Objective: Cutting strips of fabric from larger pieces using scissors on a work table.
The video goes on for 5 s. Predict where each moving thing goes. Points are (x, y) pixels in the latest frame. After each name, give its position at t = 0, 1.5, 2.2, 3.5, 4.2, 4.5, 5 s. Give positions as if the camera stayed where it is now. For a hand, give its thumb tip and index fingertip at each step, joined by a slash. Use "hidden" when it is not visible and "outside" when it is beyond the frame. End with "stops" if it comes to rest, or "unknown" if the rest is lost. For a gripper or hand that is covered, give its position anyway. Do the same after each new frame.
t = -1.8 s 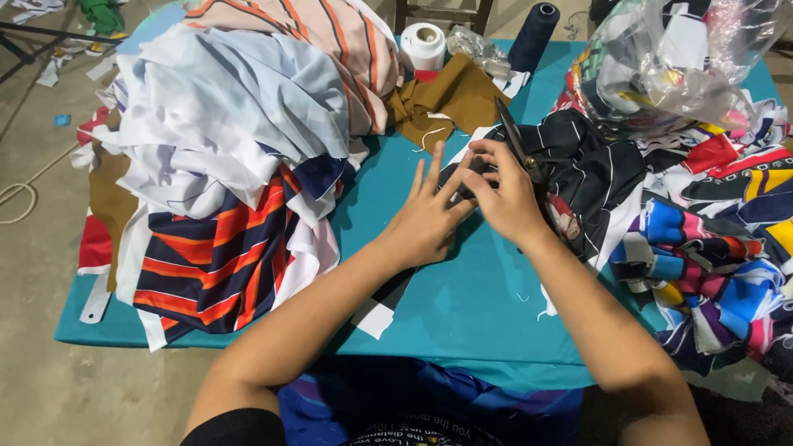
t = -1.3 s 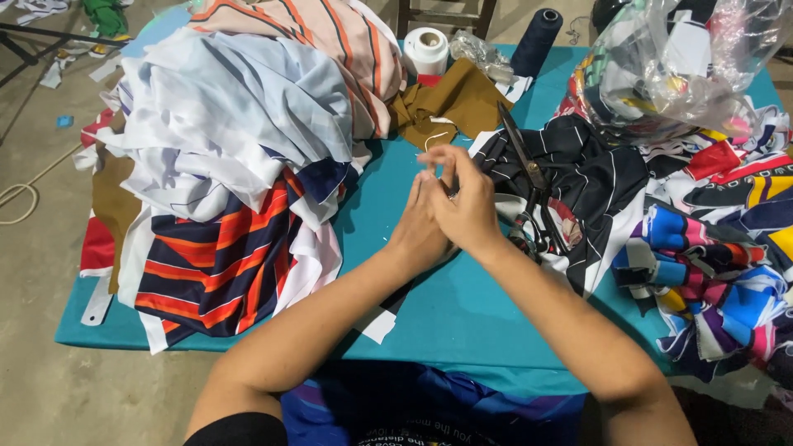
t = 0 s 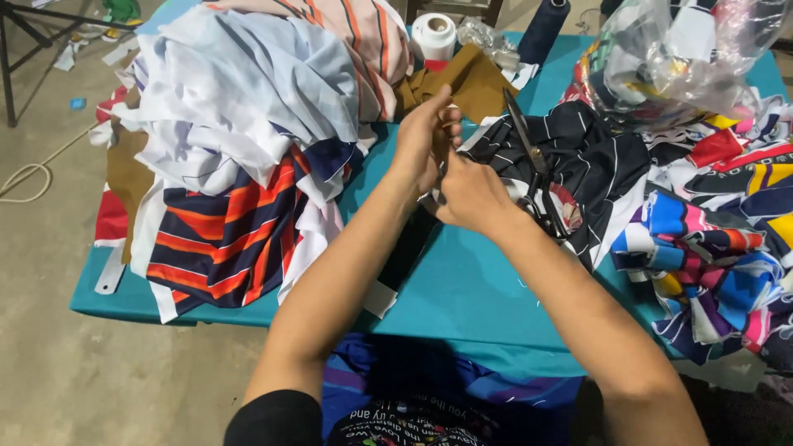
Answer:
black fabric strip with white end: (404, 254) (414, 222) (403, 264) (415, 231) stops
black fabric strip with white back: hidden (441, 212) (452, 233) (457, 234) (457, 235) (444, 206) (444, 206)
left hand: (450, 89)/(454, 102) (436, 271)/(425, 259) (459, 217)/(454, 215) (457, 231)/(456, 218) (458, 235)/(457, 207) (520, 236)/(519, 191) (477, 301)/(490, 301)
right hand: (446, 199)/(450, 190) (530, 213)/(542, 179) (517, 245)/(537, 251) (597, 203)/(602, 182) (496, 193)/(519, 157) (482, 224)/(493, 163) (442, 253)/(439, 274)

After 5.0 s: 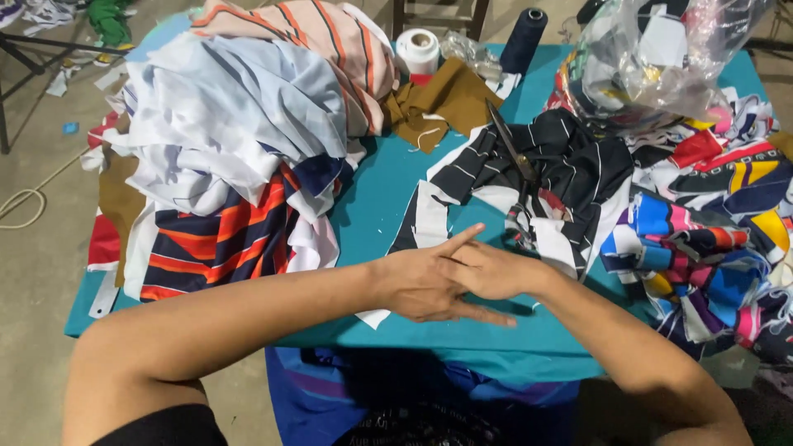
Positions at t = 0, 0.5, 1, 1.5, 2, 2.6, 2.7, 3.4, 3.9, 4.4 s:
black fabric strip with white back: (430, 221) (430, 221) (430, 221) (430, 221) (430, 221) (430, 221) (430, 221) (433, 242) stops
left hand: (469, 309)/(483, 308) (516, 303)/(550, 269) (480, 366)/(500, 368) (496, 268)/(496, 253) (481, 351)/(501, 339) (514, 290)/(553, 275) (528, 266)/(533, 217) (431, 213)/(430, 199) (432, 189)/(431, 186) (427, 199)/(418, 199)
right hand: (433, 262)/(431, 282) (478, 214)/(446, 239) (449, 296)/(444, 312) (464, 270)/(447, 256) (440, 293)/(463, 307) (453, 269)/(479, 278) (460, 258)/(481, 266) (496, 223)/(468, 199) (463, 188)/(461, 199) (435, 216)/(445, 184)

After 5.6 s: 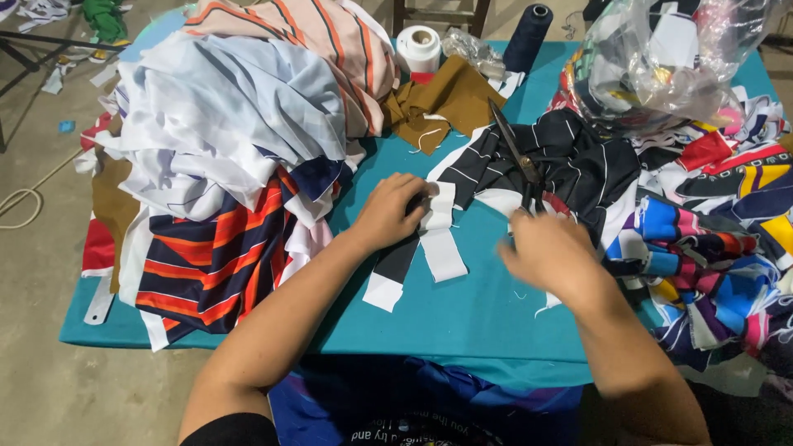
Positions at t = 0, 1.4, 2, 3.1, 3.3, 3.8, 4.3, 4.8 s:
black fabric strip with white back: (439, 232) hidden (435, 232) (435, 236) (439, 216) (465, 174) (479, 234) (454, 237)
left hand: (420, 207)/(431, 197) (452, 217)/(454, 219) (406, 162)/(415, 194) (420, 204)/(419, 193) (419, 178)/(416, 182) (425, 196)/(436, 168) (456, 224)/(454, 167) (421, 185)/(428, 198)
right hand: (509, 249)/(521, 231) (403, 246)/(409, 230) (450, 241)/(431, 188) (444, 212)/(448, 198) (449, 213)/(453, 211) (511, 158)/(499, 155) (476, 201)/(454, 178) (480, 259)/(460, 240)

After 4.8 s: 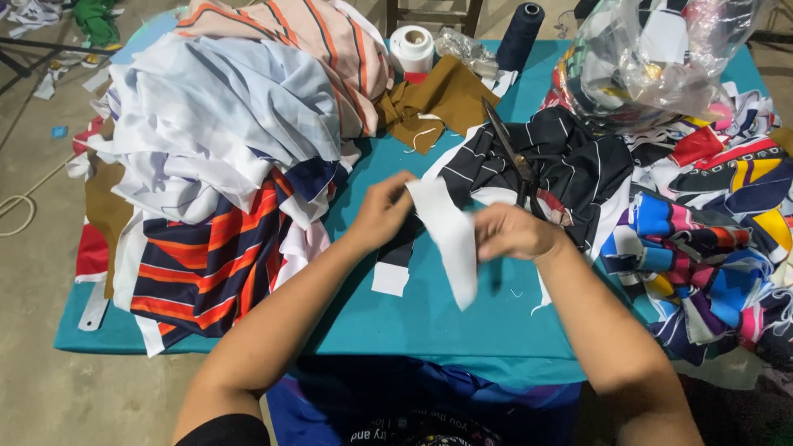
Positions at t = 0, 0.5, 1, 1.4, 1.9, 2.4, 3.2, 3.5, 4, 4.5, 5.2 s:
black fabric strip with white end: (400, 244) (400, 244) (400, 244) (400, 244) (400, 244) (400, 244) (400, 244) (395, 252) (462, 172) (454, 198) (424, 199)
black fabric strip with white back: (450, 235) (426, 194) (430, 199) (433, 215) (433, 217) (426, 199) (422, 177) (432, 202) (481, 162) (455, 191) (420, 197)
left hand: (417, 184)/(424, 197) (425, 194)/(427, 166) (421, 191)/(417, 176) (437, 199)/(428, 184) (421, 185)/(423, 186) (404, 171)/(414, 166) (394, 167)/(401, 149) (425, 199)/(435, 177) (462, 190)/(456, 209) (455, 229)/(477, 209) (430, 168)/(446, 168)
right hand: (476, 258)/(456, 239) (432, 206)/(440, 215) (427, 208)/(436, 217) (447, 204)/(452, 181) (509, 216)/(490, 183) (424, 218)/(428, 198) (440, 195)/(437, 157) (441, 203)/(439, 156) (483, 152)/(484, 88) (454, 169)/(448, 126) (486, 224)/(477, 200)

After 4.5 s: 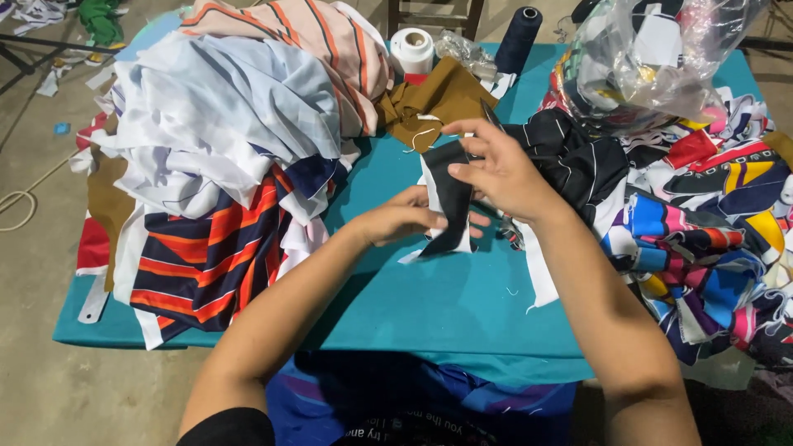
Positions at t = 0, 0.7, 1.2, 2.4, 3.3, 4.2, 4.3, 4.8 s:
black fabric strip with white end: (444, 192) (422, 197) (419, 177) (390, 161) (401, 185) (403, 186) (402, 185) (414, 172)
black fabric strip with white back: (451, 192) (417, 198) (413, 179) (388, 163) (406, 181) (407, 182) (406, 181) (418, 168)
left hand: (451, 229)/(473, 209) (427, 169)/(443, 170) (438, 179)/(441, 196) (402, 166)/(381, 140) (394, 158)/(373, 136) (385, 162)/(364, 142) (383, 160)/(361, 139) (362, 155)/(348, 135)
right hand: (450, 170)/(444, 129) (482, 225)/(473, 202) (431, 219)/(432, 203) (422, 207)/(433, 188) (461, 206)/(454, 204) (458, 226)/(461, 214) (455, 221)/(457, 209) (480, 190)/(484, 173)

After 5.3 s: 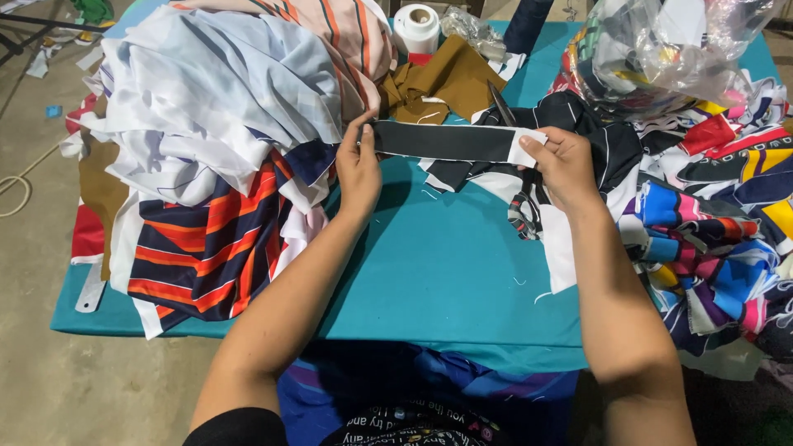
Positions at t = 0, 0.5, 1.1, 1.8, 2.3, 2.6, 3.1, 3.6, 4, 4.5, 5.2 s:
black fabric strip with white end: (451, 145) (456, 154) (453, 161) (451, 156) (449, 152) (451, 157) (453, 157) (448, 162) (444, 121) (432, 124) (429, 135)
black fabric strip with white back: (451, 141) (456, 149) (453, 158) (451, 143) (449, 143) (451, 155) (453, 153) (448, 159) (441, 119) (424, 122) (423, 132)
left hand: (361, 133)/(372, 116) (384, 135)/(381, 115) (379, 154)/(389, 149) (364, 133)/(374, 140) (364, 130)/(370, 124) (373, 143)/(372, 130) (376, 148)/(372, 131) (400, 110)/(413, 96) (457, 155)/(438, 198) (439, 168)/(438, 162) (414, 165)/(415, 164)
right hand: (521, 140)/(522, 137) (526, 134)/(529, 131) (526, 139)/(528, 137) (535, 132)/(532, 131) (533, 140)/(533, 138) (534, 144)/(532, 139) (538, 138)/(538, 136) (518, 155)/(518, 148) (491, 155)/(487, 153) (469, 197)/(471, 184) (535, 210)/(559, 178)

